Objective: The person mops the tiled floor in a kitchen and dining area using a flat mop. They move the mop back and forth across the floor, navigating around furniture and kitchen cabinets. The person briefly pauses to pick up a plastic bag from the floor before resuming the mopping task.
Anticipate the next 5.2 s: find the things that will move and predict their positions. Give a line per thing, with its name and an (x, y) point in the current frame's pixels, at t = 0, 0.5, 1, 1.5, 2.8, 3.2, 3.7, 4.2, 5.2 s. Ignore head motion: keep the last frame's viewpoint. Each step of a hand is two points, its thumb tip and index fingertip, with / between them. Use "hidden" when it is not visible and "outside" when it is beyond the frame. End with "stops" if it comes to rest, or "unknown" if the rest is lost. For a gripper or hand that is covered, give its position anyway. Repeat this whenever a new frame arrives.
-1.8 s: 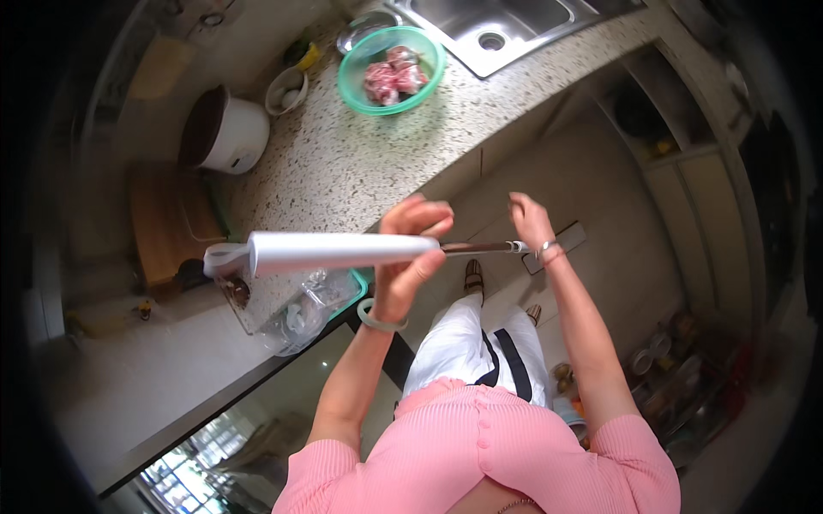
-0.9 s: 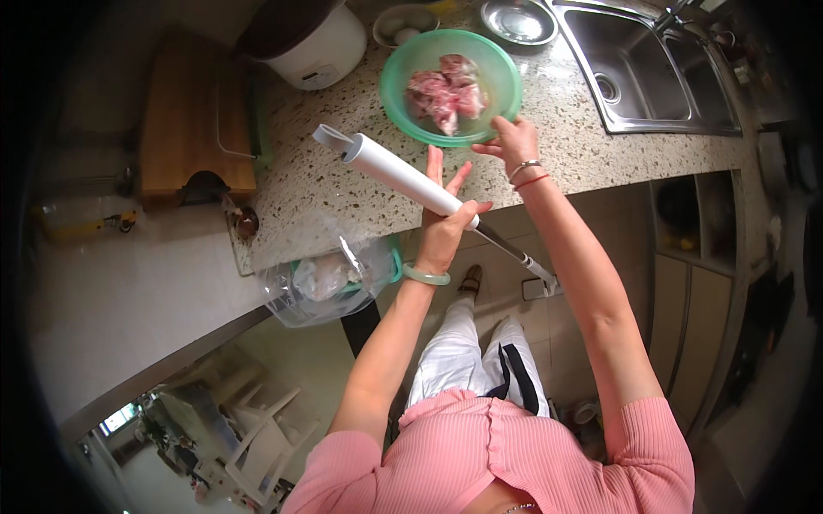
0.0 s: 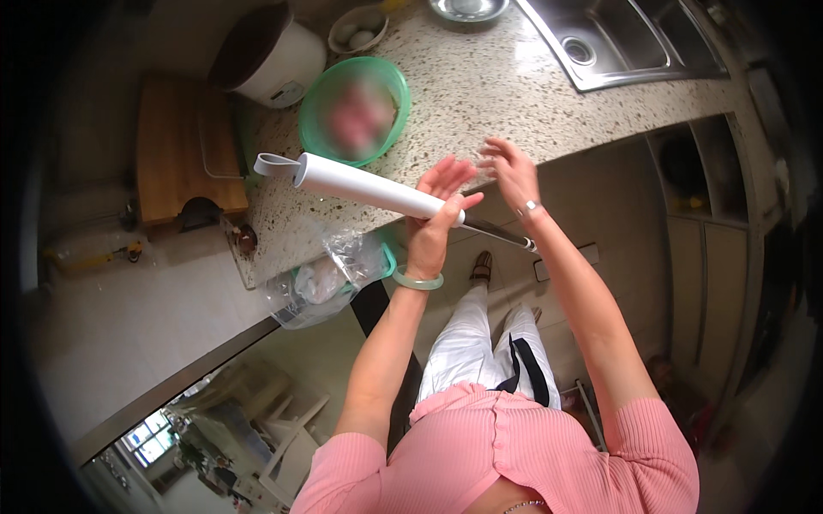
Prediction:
white flat mop with metal pole: (502, 234) (597, 301) (659, 386) (659, 411) (642, 337) (648, 347) (682, 368) (700, 359) (661, 306)
left hand: (463, 199)/(450, 158) (638, 336)/(607, 343) (687, 428)/(674, 422) (677, 443)/(680, 435) (681, 370)/(670, 387) (684, 401)/(672, 401) (694, 405)/(692, 397) (715, 381)/(716, 378) (683, 351)/(672, 364)
right hand: (494, 155)/(487, 140) (569, 268)/(574, 274) (636, 353)/(632, 357) (641, 381)/(637, 386) (607, 304)/(609, 306) (613, 310)/(613, 313) (657, 348)/(659, 350) (680, 339)/(680, 344) (625, 283)/(630, 284)

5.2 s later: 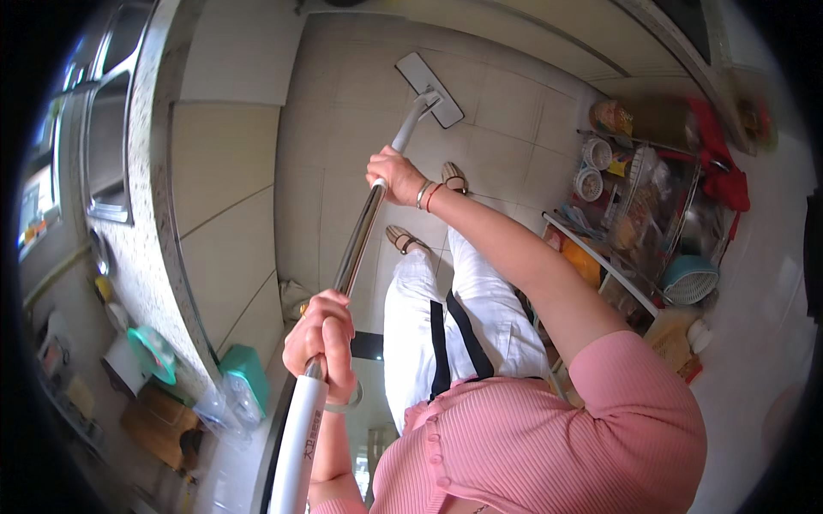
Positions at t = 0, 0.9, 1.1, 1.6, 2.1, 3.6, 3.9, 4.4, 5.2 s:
white flat mop with metal pole: (377, 194) (391, 242) (471, 169) (518, 103) (371, 83) (322, 262) (312, 117) (278, 113) (341, 357)
left hand: (328, 316)/(329, 350) (355, 374)/(356, 392) (448, 262)/(433, 291) (512, 105)/(502, 129) (297, 121)/(298, 158) (323, 400)/(329, 422) (297, 205)/(294, 247) (246, 179)/(251, 208) (336, 463)/(358, 470)
right hand: (374, 186)/(377, 183) (402, 210)/(409, 210) (478, 161)/(478, 159) (519, 108)/(524, 108) (397, 87)/(403, 87) (344, 224)/(352, 220) (335, 106)/(344, 101) (303, 100)/(311, 95) (365, 334)/(363, 331)

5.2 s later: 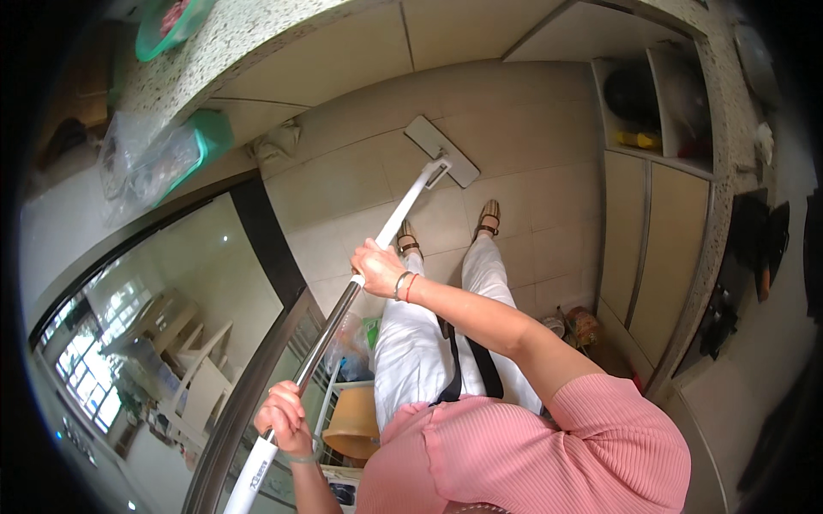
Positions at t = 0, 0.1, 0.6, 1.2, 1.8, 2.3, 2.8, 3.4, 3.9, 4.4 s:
white flat mop with metal pole: (355, 285) (364, 283) (471, 171) (383, 239) (352, 263) (453, 213) (355, 275) (517, 217) (330, 294) (512, 267)
left hand: (275, 404)/(293, 425) (287, 400)/(302, 421) (414, 253)/(417, 259) (295, 365)/(304, 379) (268, 372)/(276, 390) (395, 300)/(389, 316) (272, 391)/(283, 410) (480, 286)/(466, 300) (244, 400)/(249, 415) (472, 337)/(454, 347)
right hand: (362, 276)/(363, 272) (373, 272)/(373, 269) (473, 166)/(473, 164) (394, 231)/(392, 229) (365, 250)/(365, 252) (462, 208)/(459, 204) (363, 259)/(363, 260) (511, 207)/(513, 207) (331, 276)/(334, 276) (496, 255)/(500, 254)

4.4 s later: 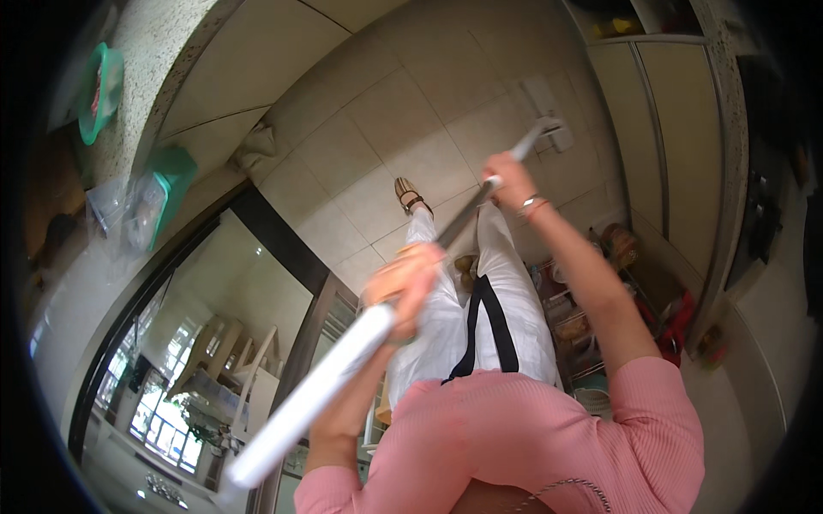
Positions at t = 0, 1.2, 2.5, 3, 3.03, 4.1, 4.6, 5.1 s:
white flat mop with metal pole: (489, 188) (516, 166) (559, 17) (594, 53) (596, 59) (569, 219) (435, 267) (597, 105)
left hand: (428, 281)/(417, 297) (470, 250)/(460, 273) (567, 42)/(556, 83) (620, 86)/(593, 133) (624, 92)/(595, 140) (567, 320)/(529, 349) (384, 452)/(372, 465) (608, 193)/(583, 227)
right hand: (483, 182)/(486, 179) (506, 160)/(509, 158) (522, 8)/(531, 16) (547, 42)/(554, 47) (551, 47)/(558, 52) (531, 184)/(536, 194) (405, 222)/(411, 224) (549, 75)/(554, 81)

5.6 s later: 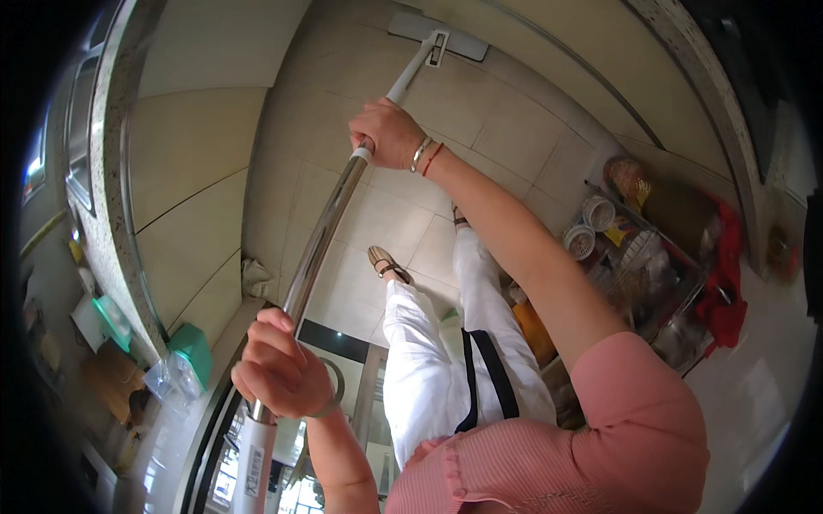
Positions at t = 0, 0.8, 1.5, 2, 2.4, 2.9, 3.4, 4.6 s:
white flat mop with metal pole: (359, 163) (537, 240) (299, 392) (309, 366) (385, 238) (276, 376) (388, 283) (368, 329)
left hand: (247, 367)/(284, 385) (472, 365)/(466, 389) (256, 480)/(265, 494) (268, 480)/(273, 484) (329, 368)/(321, 385) (234, 478)/(250, 489) (320, 393)/(326, 404) (287, 426)/(297, 434)
right hand: (365, 140)/(369, 144) (521, 208)/(527, 211) (306, 347)/(314, 350) (330, 297)/(338, 301) (407, 205)/(410, 198) (294, 359)/(293, 359) (414, 254)/(412, 254) (384, 298)/(383, 298)

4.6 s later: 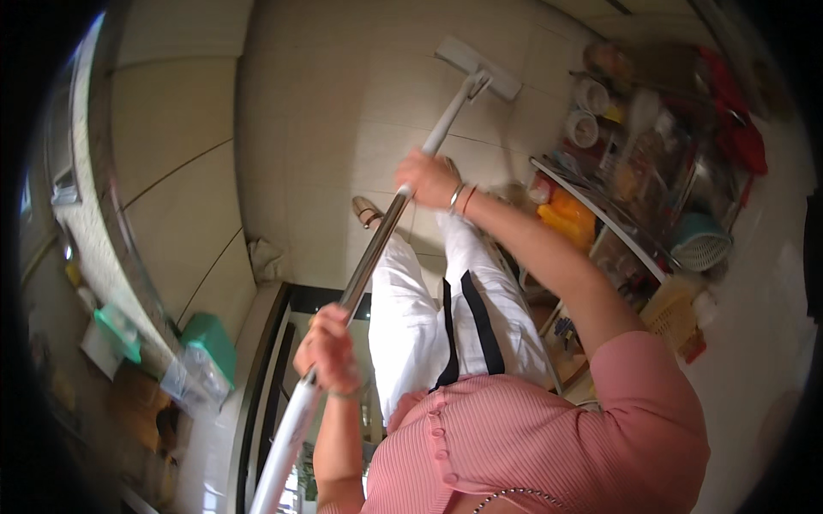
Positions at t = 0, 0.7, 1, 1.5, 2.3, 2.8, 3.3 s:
white flat mop with metal pole: (400, 200) (517, 191) (413, 252) (321, 313) (380, 319) (335, 380) (390, 390)
left hand: (318, 338)/(334, 357) (473, 282)/(463, 308) (337, 366)/(333, 384) (257, 430)/(271, 440) (325, 413)/(324, 424) (312, 472)/(299, 470) (374, 460)/(356, 460)
right hand: (407, 189)/(406, 188) (494, 177)/(499, 180) (402, 226)/(406, 231) (325, 293)/(327, 294) (371, 281)/(377, 287) (321, 332)/(330, 338) (385, 345)/(390, 354)

